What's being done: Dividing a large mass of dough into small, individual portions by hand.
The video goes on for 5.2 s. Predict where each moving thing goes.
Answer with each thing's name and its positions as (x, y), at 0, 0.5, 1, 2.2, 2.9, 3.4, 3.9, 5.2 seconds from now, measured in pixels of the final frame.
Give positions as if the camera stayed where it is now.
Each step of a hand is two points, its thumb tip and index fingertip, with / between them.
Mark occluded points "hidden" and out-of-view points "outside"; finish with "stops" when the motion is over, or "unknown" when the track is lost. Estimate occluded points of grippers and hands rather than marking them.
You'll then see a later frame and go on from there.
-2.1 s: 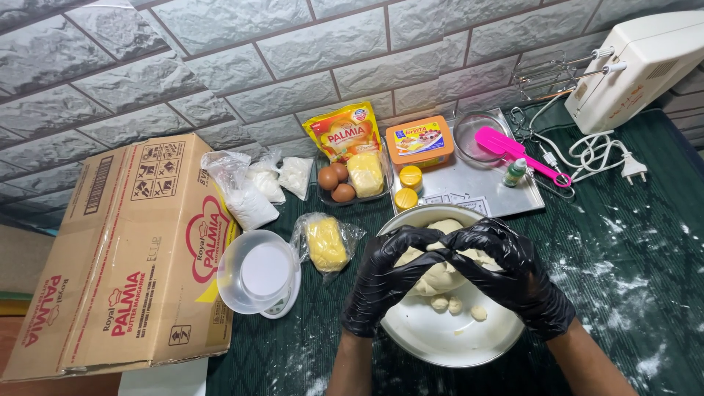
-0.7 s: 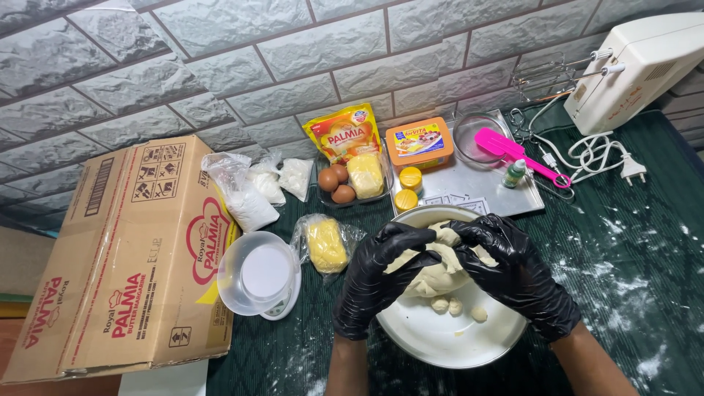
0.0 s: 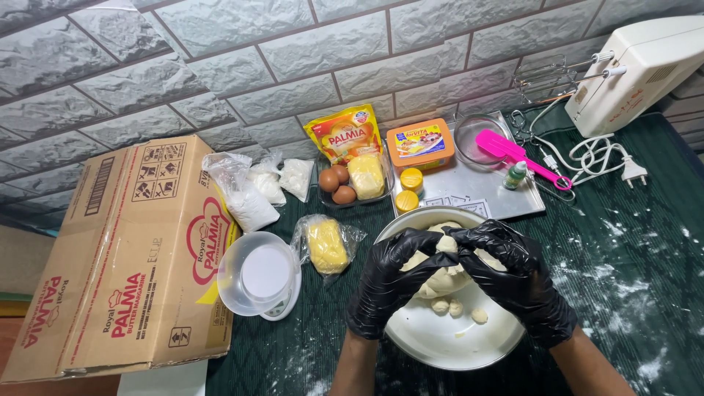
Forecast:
small dough ball: (447, 245) (446, 247) (448, 249) (454, 256) (458, 255) (452, 255) (472, 295) (482, 295)
left hand: (446, 256)/(444, 236) (448, 259)/(449, 241) (442, 260)/(446, 246) (440, 255)/(443, 248) (447, 264)/(452, 242) (444, 266)/(451, 252) (437, 265)/(438, 249) (453, 262)/(453, 245)
right hand: (453, 247)/(456, 234) (446, 252)/(455, 241) (451, 250)/(451, 234) (453, 261)/(448, 245) (463, 259)/(457, 240) (466, 261)/(456, 238) (465, 305)/(481, 292) (453, 262)/(456, 244)

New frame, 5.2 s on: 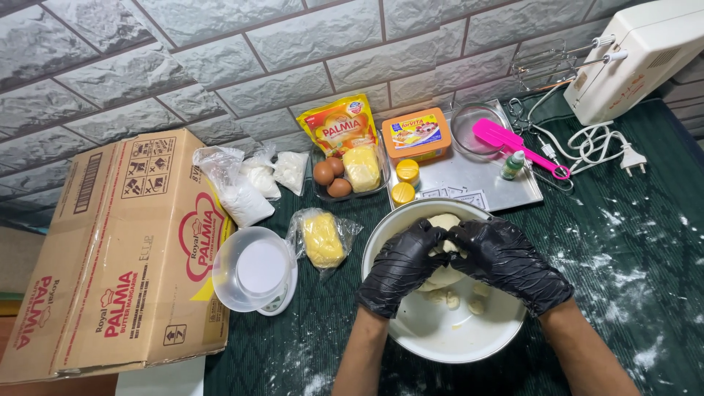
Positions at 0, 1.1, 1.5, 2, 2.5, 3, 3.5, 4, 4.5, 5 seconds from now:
left hand: (449, 254)/(450, 237) (446, 245)/(449, 227) (436, 243)/(442, 232) (427, 245)/(439, 228) (428, 246)/(436, 228) (445, 251)/(449, 230) (433, 251)/(442, 226) (435, 245)/(441, 217) (440, 250)/(443, 232) (437, 248)/(441, 235)
right hand: (450, 254)/(452, 236) (449, 242)/(444, 229) (460, 241)/(451, 228) (453, 246)/(445, 230) (450, 242)/(440, 230) (454, 240)/(449, 226) (458, 237)/(451, 226) (449, 251)/(447, 228) (460, 240)/(456, 231) (463, 242)/(460, 227)

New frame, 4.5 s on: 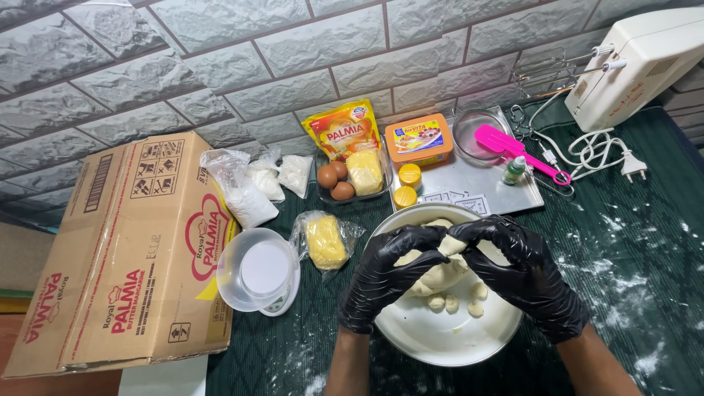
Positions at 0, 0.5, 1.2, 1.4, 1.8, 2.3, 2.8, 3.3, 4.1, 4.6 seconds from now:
small dough ball: (451, 245) (449, 242) (449, 243) (454, 246) (451, 252) (444, 248) (452, 338) (443, 328) stops
left hand: (441, 253)/(444, 235) (439, 252)/(443, 238) (438, 249)/(442, 233) (450, 263)/(447, 243) (443, 259)/(446, 249) (436, 255)/(438, 245) (425, 264)/(435, 248) (449, 259)/(450, 242) (440, 246)/(449, 234) (439, 246)/(444, 235)
right hand: (461, 244)/(457, 235) (464, 246)/(461, 231) (452, 249)/(453, 237) (456, 248)/(458, 234) (445, 268)/(439, 233) (450, 262)/(447, 239) (452, 338)/(455, 324) (458, 269)/(462, 246) (451, 254)/(452, 235) (458, 253)/(458, 240)

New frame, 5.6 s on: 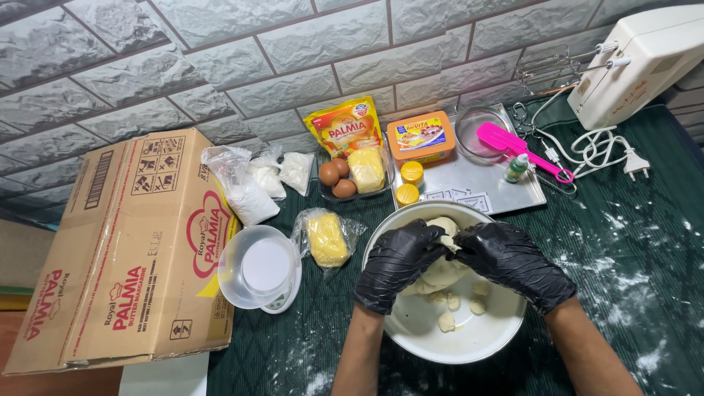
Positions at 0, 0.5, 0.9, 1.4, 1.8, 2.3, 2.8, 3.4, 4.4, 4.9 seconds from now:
small dough ball: (449, 242) (450, 236) (442, 232) (440, 243) (445, 241) (447, 234) (447, 230) (445, 230) (451, 227) (453, 231)
left hand: (448, 246)/(447, 232) (438, 242)/(445, 232) (438, 234)/(446, 227) (433, 248)/(437, 232) (438, 246)/(443, 234) (433, 240)/(441, 229) (433, 233)/(437, 218) (425, 236)/(446, 213) (446, 238)/(448, 215) (441, 236)/(444, 226)
right hand: (453, 253)/(455, 242) (453, 259)/(463, 250) (445, 259)/(462, 251) (452, 250)/(448, 231) (458, 249)/(460, 241) (455, 244)/(469, 244) (442, 237)/(473, 238) (455, 242)/(453, 240) (451, 230)/(452, 218) (452, 230)/(456, 218)

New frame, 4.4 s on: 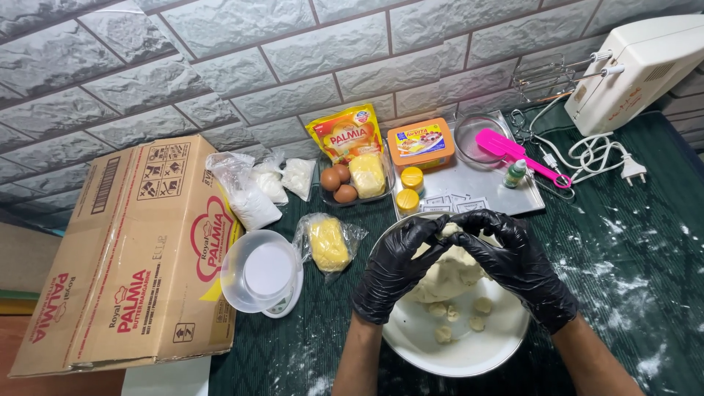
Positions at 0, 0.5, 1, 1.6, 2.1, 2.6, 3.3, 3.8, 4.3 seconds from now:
left hand: (445, 241)/(447, 219) (441, 240)/(443, 230) (450, 243)/(451, 219) (444, 243)/(442, 229) (444, 243)/(446, 239) (443, 241)/(441, 224) stops
right hand: (450, 234)/(452, 222) (451, 234)/(455, 223) (454, 240)/(452, 229) (454, 241)/(454, 220) (445, 246)/(448, 219) (450, 240)/(451, 218) (457, 238)/(454, 223) (461, 236)/(463, 218) (456, 234)/(461, 210)

